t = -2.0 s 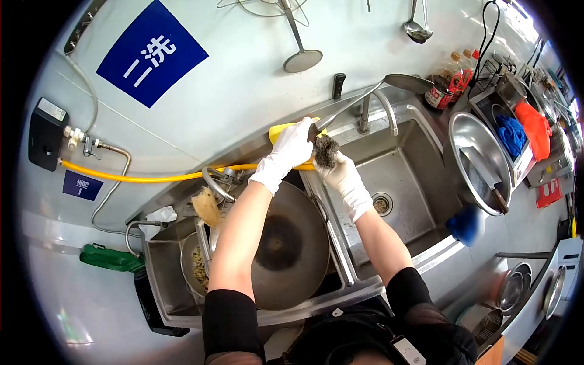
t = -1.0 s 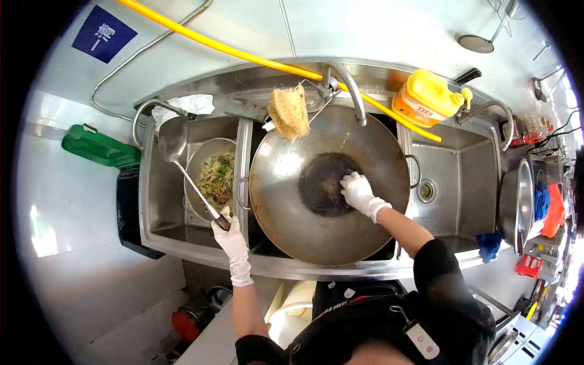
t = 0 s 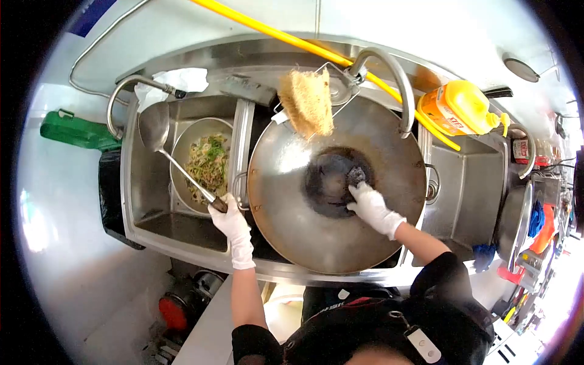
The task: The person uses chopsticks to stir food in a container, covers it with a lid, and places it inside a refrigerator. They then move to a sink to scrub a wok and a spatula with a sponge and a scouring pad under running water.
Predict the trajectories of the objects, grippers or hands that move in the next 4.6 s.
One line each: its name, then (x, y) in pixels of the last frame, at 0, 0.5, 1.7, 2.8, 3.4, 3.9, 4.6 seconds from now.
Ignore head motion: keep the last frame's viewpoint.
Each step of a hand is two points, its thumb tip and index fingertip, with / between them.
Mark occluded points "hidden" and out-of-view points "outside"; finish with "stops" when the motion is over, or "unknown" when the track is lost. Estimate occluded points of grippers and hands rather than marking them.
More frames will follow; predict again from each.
metal wok spatula with dark handle: (172, 161) (181, 152) (182, 152) (183, 153) (182, 149) (184, 149) (187, 151)
steel wool scouring pad: (357, 176) (308, 198) (354, 117) (309, 154) (267, 206) (304, 185) (272, 236)
right hand: (354, 192)/(352, 183) (318, 195)/(313, 189) (345, 127)/(345, 119) (322, 162)/(315, 155) (284, 218)/(269, 208) (308, 195)/(307, 182) (285, 238)/(275, 233)

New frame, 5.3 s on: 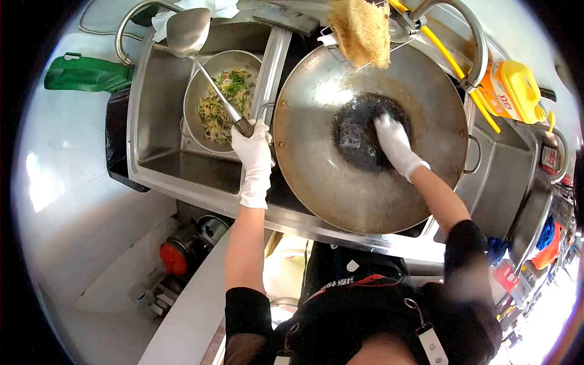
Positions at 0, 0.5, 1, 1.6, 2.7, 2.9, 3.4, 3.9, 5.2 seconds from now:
steel wool scouring pad: (381, 115) (326, 204) (388, 142) (307, 191) (314, 156) (331, 198) (362, 195) (408, 156) (353, 135)
right hand: (381, 136)/(378, 129) (336, 204)/(315, 197) (387, 154)/(383, 146) (323, 200)/(301, 193) (320, 176)/(316, 155) (340, 213)/(338, 199) (369, 202)/(370, 197) (400, 170)/(404, 160) (362, 140)/(363, 128)

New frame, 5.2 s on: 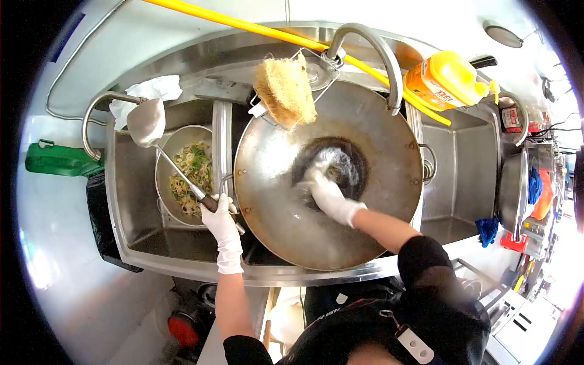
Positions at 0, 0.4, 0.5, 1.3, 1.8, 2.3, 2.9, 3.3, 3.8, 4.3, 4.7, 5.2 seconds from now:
steel wool scouring pad: (312, 182) (319, 192) (293, 155) (320, 199) (331, 158) (324, 198) (343, 165) (342, 182) (347, 148) (250, 125) (261, 143) (273, 162)
right hand: (321, 183)/(320, 172) (330, 184)/(328, 172) (312, 156)/(307, 146) (327, 197)/(323, 182) (331, 175)/(333, 173) (333, 198)/(329, 192) (341, 178)/(336, 170) (340, 187)/(336, 181) (343, 158)/(340, 147) (260, 143)/(252, 126) (293, 120)/(290, 111) (284, 181)/(272, 160)

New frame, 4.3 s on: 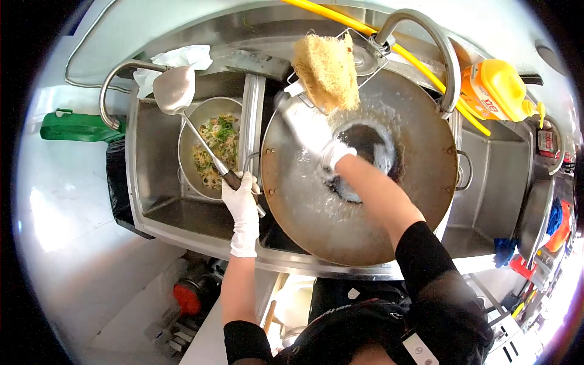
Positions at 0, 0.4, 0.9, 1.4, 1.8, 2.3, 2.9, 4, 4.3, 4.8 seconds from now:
steel wool scouring pad: (284, 103) (294, 123) (304, 145) (273, 173) (271, 181) (270, 149) (309, 186) (418, 207) (440, 155) (391, 160)
right hand: (293, 123)/(286, 105) (331, 104)/(329, 93) (314, 166)/(304, 142) (292, 195)/(271, 174) (285, 192)/(266, 170) (284, 166)/(269, 143) (315, 198)/(310, 176) (421, 217)/(420, 210) (438, 174)/(437, 166) (389, 173)/(389, 168)

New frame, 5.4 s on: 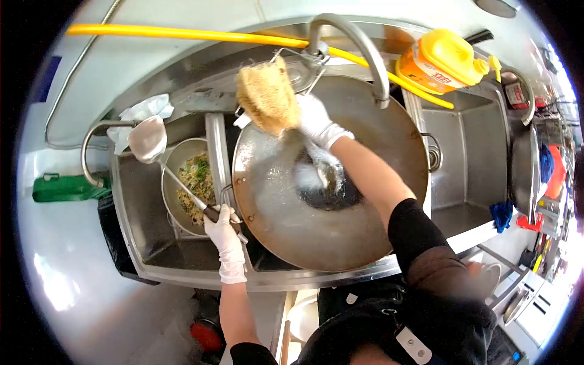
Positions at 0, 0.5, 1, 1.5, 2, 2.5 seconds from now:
steel wool scouring pad: (376, 135) (392, 112) (353, 157) (343, 171) (341, 164) (348, 153)
right hand: (289, 104)/(285, 101) (391, 126)/(389, 120) (355, 168)/(352, 161) (344, 181)/(334, 175) (346, 177)/(340, 172) (350, 168)/(345, 164)

